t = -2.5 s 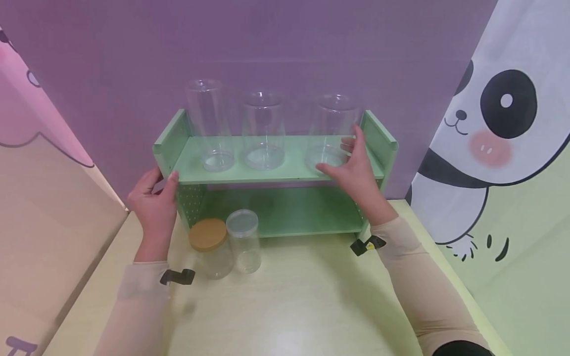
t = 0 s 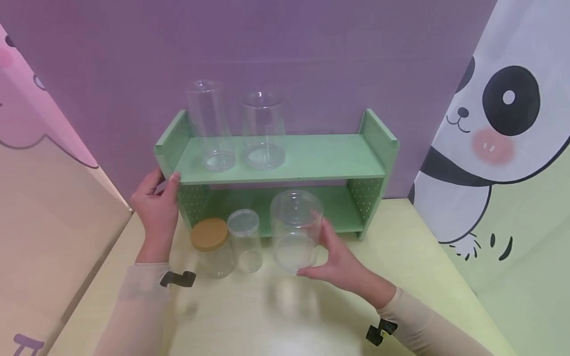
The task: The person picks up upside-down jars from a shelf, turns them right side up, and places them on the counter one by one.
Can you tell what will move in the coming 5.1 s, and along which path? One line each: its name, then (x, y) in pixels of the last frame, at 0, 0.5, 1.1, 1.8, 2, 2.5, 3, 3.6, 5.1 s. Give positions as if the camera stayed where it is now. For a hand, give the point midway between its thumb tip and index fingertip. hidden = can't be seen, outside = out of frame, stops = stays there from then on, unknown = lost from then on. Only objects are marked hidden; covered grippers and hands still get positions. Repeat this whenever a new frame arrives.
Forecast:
medium clear plastic jar: (296, 231) (290, 242) (288, 247) (286, 249) (284, 248) (285, 240) (289, 242) (288, 243) (289, 259)
left hand: (168, 168) (172, 179) (271, 223) (276, 226) (272, 223) (253, 222) (250, 238) (257, 255) (282, 271)
right hand: (295, 239) (290, 248) (289, 251) (286, 257) (284, 260) (298, 249) (308, 232) (309, 225) (287, 239)

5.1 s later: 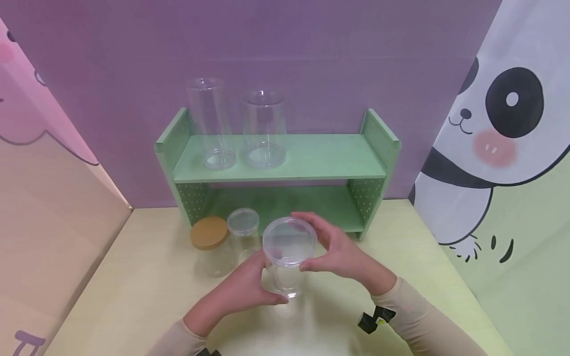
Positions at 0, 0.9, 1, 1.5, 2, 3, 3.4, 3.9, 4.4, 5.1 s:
medium clear plastic jar: (289, 258) (292, 253) (292, 253) (292, 252) (292, 247) (280, 245) stops
left hand: (281, 271) (209, 228) (192, 214) (168, 164) stops
right hand: (287, 239) (290, 234) (290, 234) (290, 233) (290, 229) (276, 231) (276, 232) (276, 232) (286, 222) (279, 162)

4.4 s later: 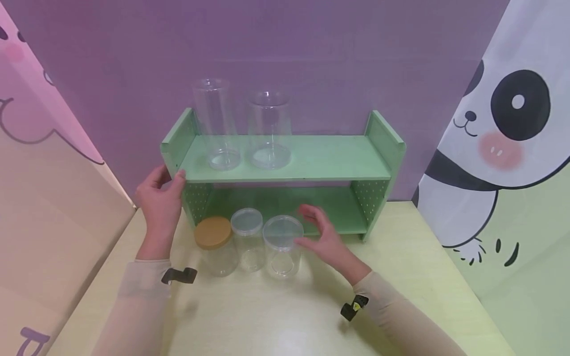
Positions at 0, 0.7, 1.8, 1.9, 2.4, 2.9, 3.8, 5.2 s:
wide clear plastic jar: (269, 131) (269, 131) (269, 131) (269, 131) (270, 132) (276, 134) (310, 159) (316, 226)
right hand: (289, 222) (284, 162) (271, 142) (270, 142) (268, 142) (274, 145) (304, 172) (311, 236)

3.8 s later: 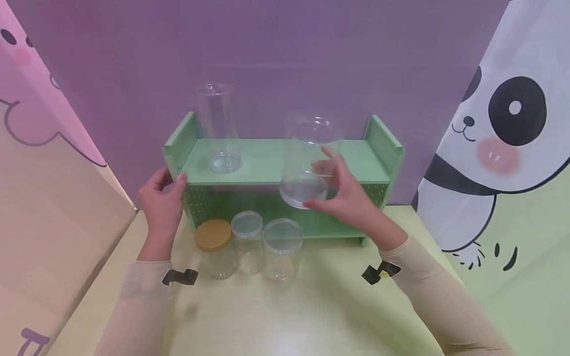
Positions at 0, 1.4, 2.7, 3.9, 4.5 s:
wide clear plastic jar: (310, 162) (316, 229) (302, 250) (295, 240) (293, 239)
left hand: (177, 171) (176, 171) (261, 217) (263, 225) (254, 229)
right hand: (304, 175) (311, 238) (299, 255) (307, 241) (314, 233)

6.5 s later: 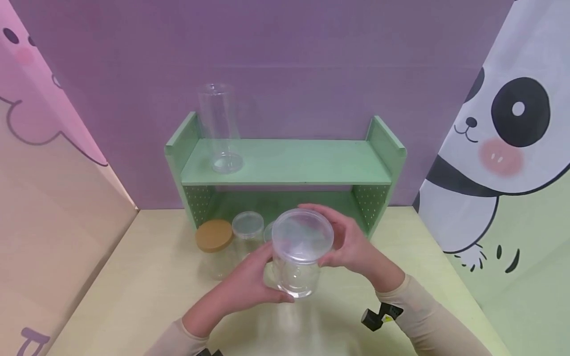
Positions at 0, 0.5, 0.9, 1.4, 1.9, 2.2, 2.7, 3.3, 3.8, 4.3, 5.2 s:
wide clear plastic jar: (300, 253) (307, 253) (318, 251) (324, 248) (326, 240) (327, 237) (325, 241) (323, 246) stops
left hand: (288, 269) (257, 239) (178, 186) (175, 166) stops
right hand: (300, 230) (306, 230) (316, 228) (322, 225) (323, 219) (323, 217) (324, 223) (320, 230) (319, 233) (319, 234) (368, 199)

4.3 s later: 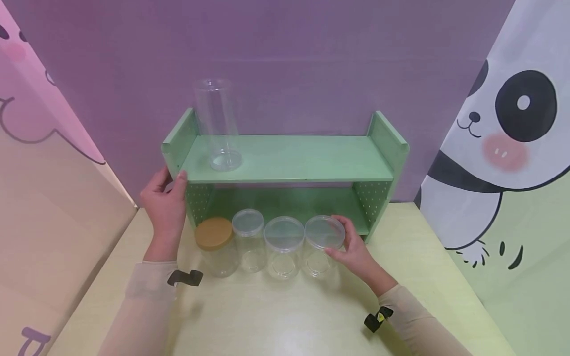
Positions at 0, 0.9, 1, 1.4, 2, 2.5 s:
right hand: (320, 232) (369, 196) (381, 187) (382, 166) stops

